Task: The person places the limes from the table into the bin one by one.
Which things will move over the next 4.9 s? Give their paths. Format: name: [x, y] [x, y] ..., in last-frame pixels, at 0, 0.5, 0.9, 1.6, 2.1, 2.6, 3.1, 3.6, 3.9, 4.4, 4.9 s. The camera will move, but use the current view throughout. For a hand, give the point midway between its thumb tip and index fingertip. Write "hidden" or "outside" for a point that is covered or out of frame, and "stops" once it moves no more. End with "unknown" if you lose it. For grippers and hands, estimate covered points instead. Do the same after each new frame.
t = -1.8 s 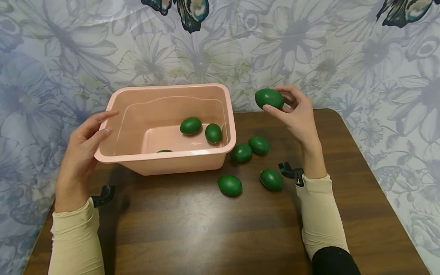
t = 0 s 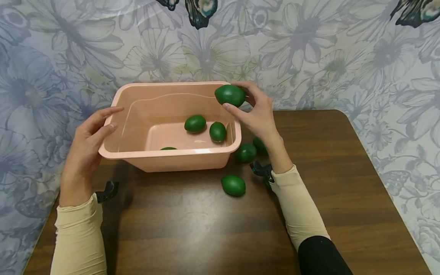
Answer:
green lime: [230, 95] [215, 117] [183, 143] stops
green lime: [259, 144] [259, 144] [259, 144] [259, 144] [259, 144] [259, 144] [259, 144] [259, 144] [266, 144] [266, 142] [270, 130]
right hand: [223, 96] [224, 96] [226, 96] [234, 96] [239, 99] [255, 109] [262, 125] [258, 140] [257, 143] [257, 141] [264, 130]

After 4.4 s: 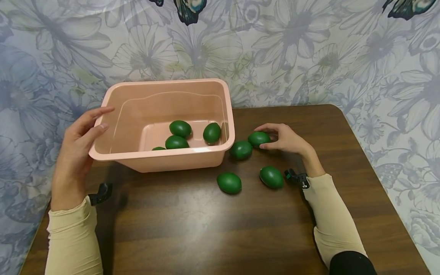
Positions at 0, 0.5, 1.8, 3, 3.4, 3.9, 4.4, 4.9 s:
green lime: [259, 140] [263, 128] [268, 104] [243, 83] [222, 82] [212, 94] [196, 125] [196, 125]
right hand: [252, 139] [258, 128] [263, 103] [238, 82] [218, 81] [213, 86] [215, 87] [223, 84]

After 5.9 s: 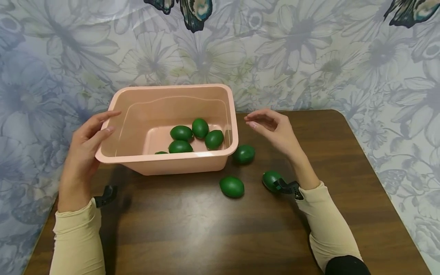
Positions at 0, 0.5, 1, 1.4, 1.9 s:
right hand: [245, 121] [264, 147] [267, 167] [266, 177] [263, 172]

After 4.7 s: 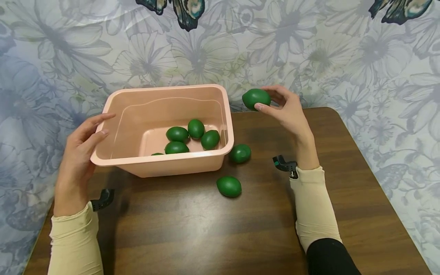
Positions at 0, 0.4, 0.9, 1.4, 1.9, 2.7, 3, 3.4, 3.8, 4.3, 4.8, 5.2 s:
green lime: [256, 99] [251, 95] [239, 90] [224, 87] [208, 112] [210, 126] stops
right hand: [253, 99] [246, 94] [235, 89] [219, 86] [214, 91] [223, 91] [226, 95] [230, 100] [230, 105] [242, 126] [239, 140] [233, 152]

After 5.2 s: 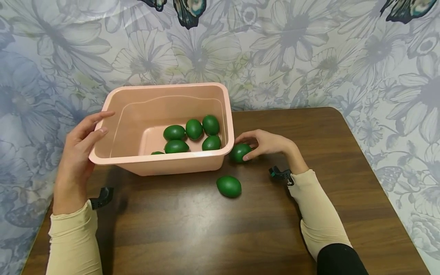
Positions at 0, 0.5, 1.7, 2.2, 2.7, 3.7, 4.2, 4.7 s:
green lime: [241, 153] [242, 153] [252, 120] [257, 105] [249, 91] [220, 88] [201, 128] hidden
right hand: [234, 151] [233, 154] [246, 119] [252, 103] [244, 90] [215, 87] [216, 89] [221, 89]

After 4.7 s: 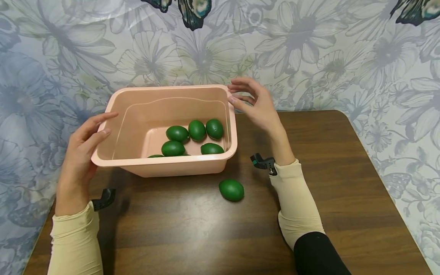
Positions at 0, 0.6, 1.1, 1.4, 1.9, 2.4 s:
right hand: [225, 91] [229, 95] [240, 108] [243, 120] [237, 141] [232, 172]

